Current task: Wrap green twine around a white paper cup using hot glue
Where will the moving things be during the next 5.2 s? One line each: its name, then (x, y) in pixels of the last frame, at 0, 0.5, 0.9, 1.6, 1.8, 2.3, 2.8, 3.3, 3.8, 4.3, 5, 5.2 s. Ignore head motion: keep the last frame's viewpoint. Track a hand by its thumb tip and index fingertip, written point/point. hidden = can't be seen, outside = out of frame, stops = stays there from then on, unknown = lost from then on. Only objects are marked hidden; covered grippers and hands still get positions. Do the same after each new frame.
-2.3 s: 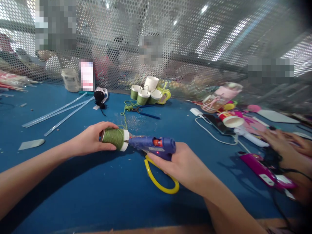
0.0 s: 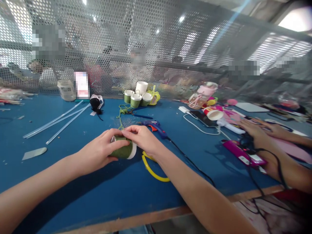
white paper cup wrapped in green twine: (124, 148) (122, 149) (123, 150) (125, 148) (125, 148) (125, 149) (122, 139) (117, 136) (121, 145) (123, 148) (119, 141) (117, 138)
blue hot glue gun: (154, 126) (154, 126) (154, 126) (154, 126) (154, 126) (154, 126) (154, 126) (154, 126) (154, 126) (154, 126) (154, 124) (154, 114)
green twine strand: (121, 124) (132, 124) (133, 123) (127, 127) (126, 127) (126, 128) (125, 124) (123, 124) (125, 125) (118, 121) (121, 118) (121, 118)
left hand: (115, 155)/(130, 144) (121, 157)/(125, 138) (121, 161)/(125, 141) (121, 157)/(126, 139) (121, 156)/(126, 139) (123, 158)/(126, 139) (121, 149)/(122, 132) (119, 140)/(117, 127) (122, 148)/(122, 136) (124, 156)/(126, 136) (121, 148)/(120, 132) (119, 145)/(119, 130)
right hand: (121, 132)/(121, 135) (133, 120)/(134, 125) (133, 121)/(134, 126) (128, 128)/(130, 134) (128, 130)/(131, 134) (128, 132)/(130, 136) (134, 121)/(135, 132) (127, 135)/(130, 139) (133, 130)/(130, 130) (120, 131)/(116, 132) (156, 132)/(156, 128) (155, 126)/(156, 123)

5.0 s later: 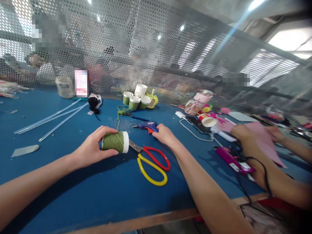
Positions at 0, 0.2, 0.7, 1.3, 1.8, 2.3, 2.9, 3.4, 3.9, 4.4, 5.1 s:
blue hot glue gun: (151, 127) (152, 117) (147, 124) (148, 139) (149, 142) (149, 141) (150, 144) (149, 138) (149, 138) (148, 138) (149, 146)
left hand: (117, 149)/(117, 133) (115, 146)/(116, 131) (115, 143)/(114, 130) (115, 145)/(114, 132) (115, 146)/(114, 132) (114, 147)/(115, 133) (114, 148)/(115, 134) (114, 151)/(116, 136) (113, 153)/(117, 137) (112, 153)/(117, 137) (114, 149)/(115, 134)
right hand: (153, 134)/(153, 131) (152, 129)/(153, 125) (144, 139)/(141, 136) (142, 149)/(146, 154) (143, 149)/(142, 150) (144, 150)/(143, 151) (143, 151)/(143, 153) (143, 145)/(142, 147) (143, 145)/(143, 151) (143, 146)/(143, 149) (143, 153)/(144, 155)

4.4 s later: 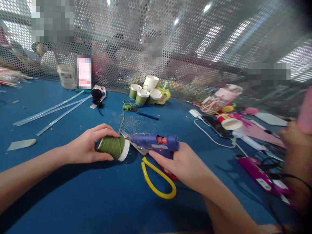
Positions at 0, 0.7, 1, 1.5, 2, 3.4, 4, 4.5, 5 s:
white paper cup wrapped in green twine: (115, 148) (114, 143) (114, 144) (115, 147) (116, 145) (119, 149) (121, 156) (122, 153) (120, 152)
blue hot glue gun: (157, 142) (157, 152) (159, 147) (153, 139) (159, 123) hidden hidden (158, 130) (158, 130)
green twine strand: (123, 115) (123, 115) (123, 115) (123, 115) (123, 115) (139, 119) (135, 121) (130, 124) (126, 125)
left hand: (112, 155)/(119, 138) (115, 151)/(117, 134) (114, 153)/(117, 135) (113, 155)/(119, 137) (113, 152)/(120, 136) (118, 159)/(123, 137) (119, 169)/(124, 144) (118, 168)/(125, 142) (117, 165)/(123, 139)
right hand: (150, 151)/(149, 155) (149, 159)/(150, 161) (150, 156)/(149, 157) (147, 147)/(149, 153) (159, 125)/(161, 134) (140, 113)/(141, 117) (134, 118)/(136, 123) (129, 125)/(132, 129) (126, 129)/(129, 134)

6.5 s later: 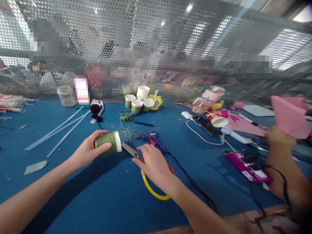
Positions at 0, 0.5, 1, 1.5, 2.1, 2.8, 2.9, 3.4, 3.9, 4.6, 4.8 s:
white paper cup wrapped in green twine: (109, 142) (115, 140) (116, 144) (117, 146) (118, 149) (115, 144) stops
blue hot glue gun: (153, 138) (153, 138) (153, 138) (153, 138) (153, 138) (152, 137) (152, 137) (151, 132) (143, 131) (145, 141) (145, 142)
scissors with red and yellow handles: (144, 163) (145, 180) (147, 177) stops
green twine strand: (123, 129) (123, 129) (123, 129) (123, 129) (122, 126) (121, 122) stops
left hand: (111, 143)/(109, 134) (117, 139)/(115, 131) (118, 147)/(116, 136) unknown
right hand: (134, 158)/(137, 153) (139, 179)/(137, 177) unknown

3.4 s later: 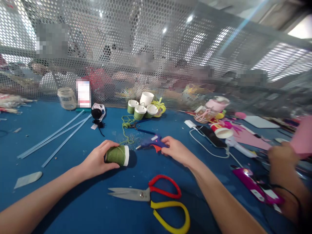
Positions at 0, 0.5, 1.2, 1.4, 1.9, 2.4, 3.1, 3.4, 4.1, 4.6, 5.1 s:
blue hot glue gun: (155, 142) (148, 142) (150, 154) (150, 155) (151, 154) (151, 153) (151, 153) (151, 155) (151, 159) (152, 153) (150, 152)
right hand: (162, 148)/(160, 143) (147, 152)/(144, 150) (147, 160)/(149, 163) (147, 161)/(149, 164) (148, 160)/(151, 165) (149, 159)/(151, 164) (149, 160)/(151, 164) (149, 161)/(151, 166) (148, 163)/(152, 168) (149, 159)/(151, 165) (148, 157)/(149, 162)

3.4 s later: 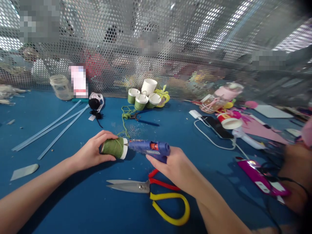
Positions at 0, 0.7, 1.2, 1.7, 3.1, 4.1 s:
white paper cup wrapped in green twine: (115, 148) (115, 147) (116, 149) (118, 151) (120, 148) (119, 155)
green twine strand: (123, 121) (123, 121) (123, 121) (123, 121) (123, 121) (137, 123)
left hand: (116, 156)/(118, 139) (116, 155)/(116, 138) (114, 156)/(119, 141) (114, 157)/(121, 144) (114, 153)/(123, 146) (121, 166)/(121, 143)
right hand: (150, 154)/(151, 159) (149, 156)/(152, 161) (150, 152)/(152, 157) (148, 150)/(149, 155) (141, 129)/(141, 138) (136, 120)/(139, 123)

